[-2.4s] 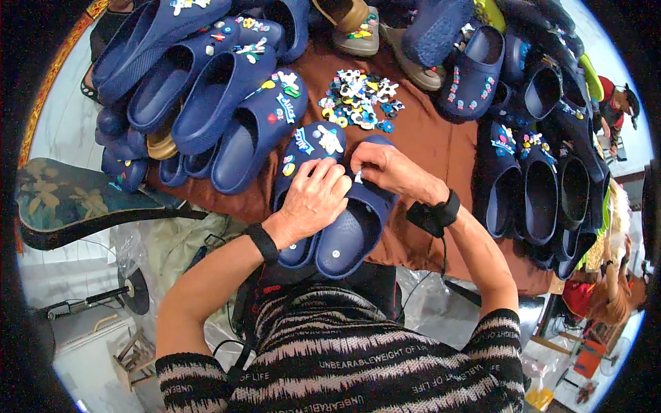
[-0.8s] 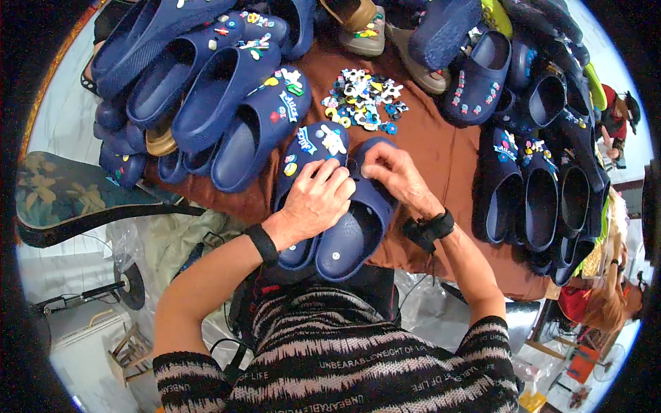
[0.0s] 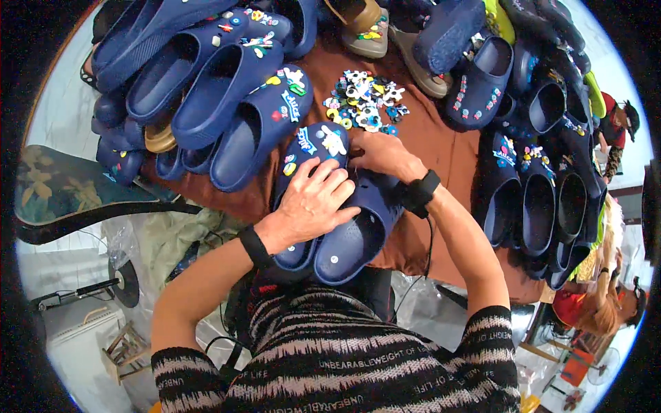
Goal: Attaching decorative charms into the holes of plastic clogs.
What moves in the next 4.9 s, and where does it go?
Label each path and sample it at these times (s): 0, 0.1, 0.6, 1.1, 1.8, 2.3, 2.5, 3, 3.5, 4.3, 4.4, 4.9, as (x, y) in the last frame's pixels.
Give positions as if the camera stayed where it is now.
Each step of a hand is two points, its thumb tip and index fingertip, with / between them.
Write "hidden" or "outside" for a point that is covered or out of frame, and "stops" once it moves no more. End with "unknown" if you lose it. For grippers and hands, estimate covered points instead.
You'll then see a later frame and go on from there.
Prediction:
navy blue plastic clog: (308, 192) (308, 191) (309, 195) (319, 201) (317, 203) (322, 201) (324, 203) (321, 204) (322, 203) stops
white long-eared puppy charm: (333, 140) (333, 140) (333, 140) (333, 140) (346, 159) (350, 154) (365, 103) hidden hidden hidden hidden hidden
left hand: (350, 209)/(348, 187) (349, 206)/(347, 185) (287, 197)/(293, 166) (302, 204)/(309, 173) (332, 239)/(332, 222) (343, 245)/(329, 211) stops
right hand: (352, 158)/(357, 151) (349, 163)/(356, 150) (357, 164)/(346, 140) (384, 105)/(378, 92) (346, 149)/(351, 141) (366, 131)/(369, 136) (365, 108)/(368, 99) (341, 152)/(337, 144) (339, 144)/(341, 137) (357, 200)/(364, 189) (356, 198)/(366, 189) (372, 152)/(378, 148)

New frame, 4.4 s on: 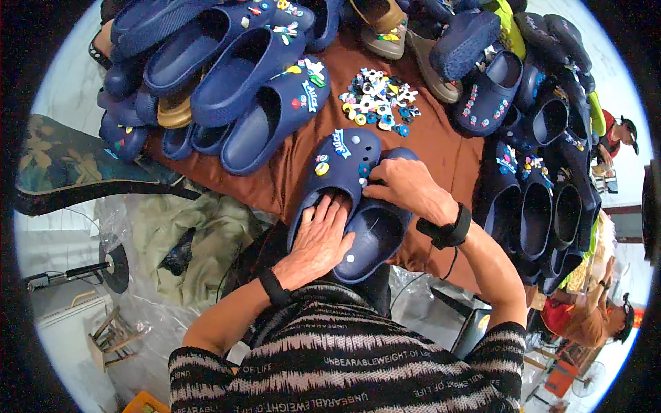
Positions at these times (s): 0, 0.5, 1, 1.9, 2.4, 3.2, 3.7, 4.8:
left hand: (352, 235)/(342, 203) (352, 237)/(340, 206) (352, 237)/(341, 205) (348, 233)/(341, 208) (322, 190)/(316, 158) (319, 189)/(319, 157) (318, 190)/(311, 158) (321, 185)/(308, 157)
right hand: (366, 192)/(375, 183) (385, 149)/(389, 145) (337, 142)/(342, 126) (379, 97)/(382, 90) (361, 138)/(362, 138) (351, 136)/(353, 136) (375, 124)/(367, 119) (312, 175)/(313, 157)

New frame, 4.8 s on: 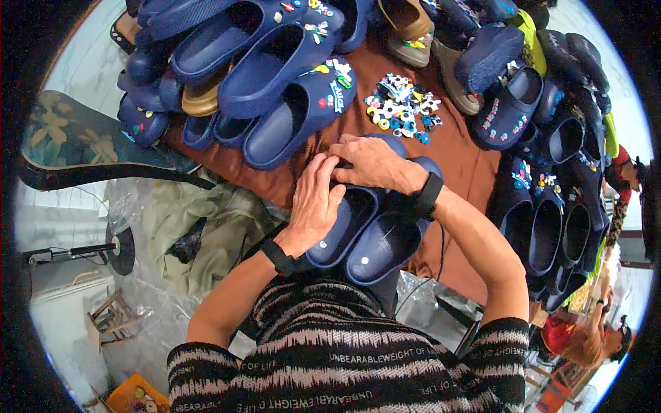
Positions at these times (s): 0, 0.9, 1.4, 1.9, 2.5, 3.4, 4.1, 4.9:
left hand: (342, 186)/(332, 156) (345, 189)/(333, 157) (345, 188)/(332, 155) (343, 186)/(332, 154) (346, 189)/(344, 163) (343, 164)/(348, 160) (383, 88)/(381, 89) (372, 198)/(375, 176)
right hand: (334, 175)/(336, 157) (339, 179)/(346, 168) (344, 173)/(351, 165) (354, 163)/(343, 160) (380, 131)/(382, 132) (362, 178)/(363, 164) (386, 182)/(384, 170) (393, 191)/(386, 176)

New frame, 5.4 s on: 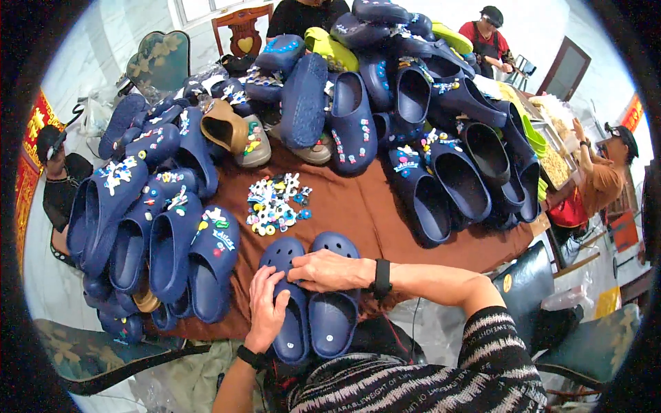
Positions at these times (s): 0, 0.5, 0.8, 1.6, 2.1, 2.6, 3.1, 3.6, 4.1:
white puppy charm with blue cap: hidden hidden hidden hidden hidden hidden (297, 180) (308, 184) (321, 239)
left hand: (290, 290)/(281, 274) (292, 289)/(283, 273) (293, 288)/(283, 271) (291, 285)/(283, 271) (287, 285)/(281, 270) (278, 289)/(272, 276) (276, 292)/(270, 279) (280, 292)/(271, 278) (310, 300)/(294, 282)
right hand: (305, 286)/(295, 279) (306, 285)/(295, 278) (305, 285)/(302, 279) (290, 211)/(297, 206) (360, 236)/(363, 232) (333, 252)/(336, 234) (306, 184)/(296, 175) (311, 182)/(312, 184) (323, 238)/(324, 230)

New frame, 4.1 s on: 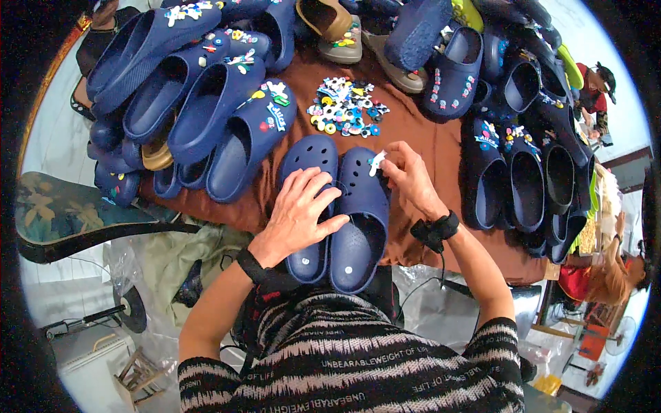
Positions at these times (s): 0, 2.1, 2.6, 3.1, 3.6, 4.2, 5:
white puppy charm with blue cap: (377, 163) (365, 163) (363, 164) (365, 161) (370, 162) stops
white long-eared puppy charm: hidden hidden hidden hidden hidden (329, 109) (385, 187)
right hand: (381, 163)/(385, 155) (386, 178)/(375, 163) (385, 184)/(373, 172) (375, 175)/(379, 168) (372, 149)/(375, 145) (333, 120)/(327, 112) (389, 182)/(392, 178)

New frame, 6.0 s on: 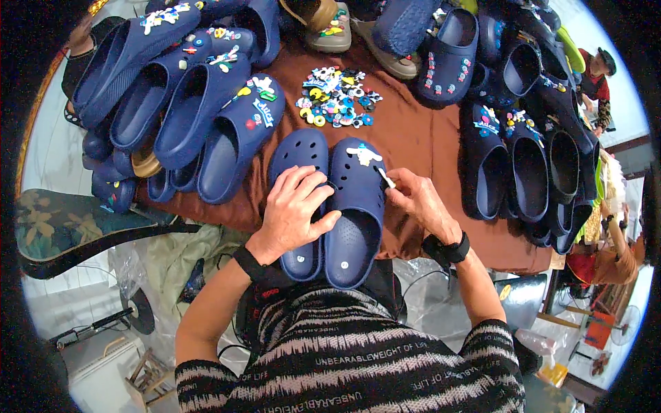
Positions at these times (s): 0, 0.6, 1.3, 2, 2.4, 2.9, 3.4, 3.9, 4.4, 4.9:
white long-eared puppy charm: (386, 179) (393, 177) (381, 185) (375, 188) (372, 189) (376, 188) stops
small round blue charm: hidden hidden hidden hidden hidden (366, 119) (366, 119) (368, 116) (394, 160) (375, 167)
right hand: (387, 193)/(386, 179) (394, 184)/(393, 181) (385, 201)/(387, 190) (385, 204)/(383, 193) (389, 207)/(380, 195) (382, 199)/(378, 185) (387, 154)/(387, 150) (373, 121)/(368, 113) (397, 166)/(396, 165) (384, 177)/(383, 170)

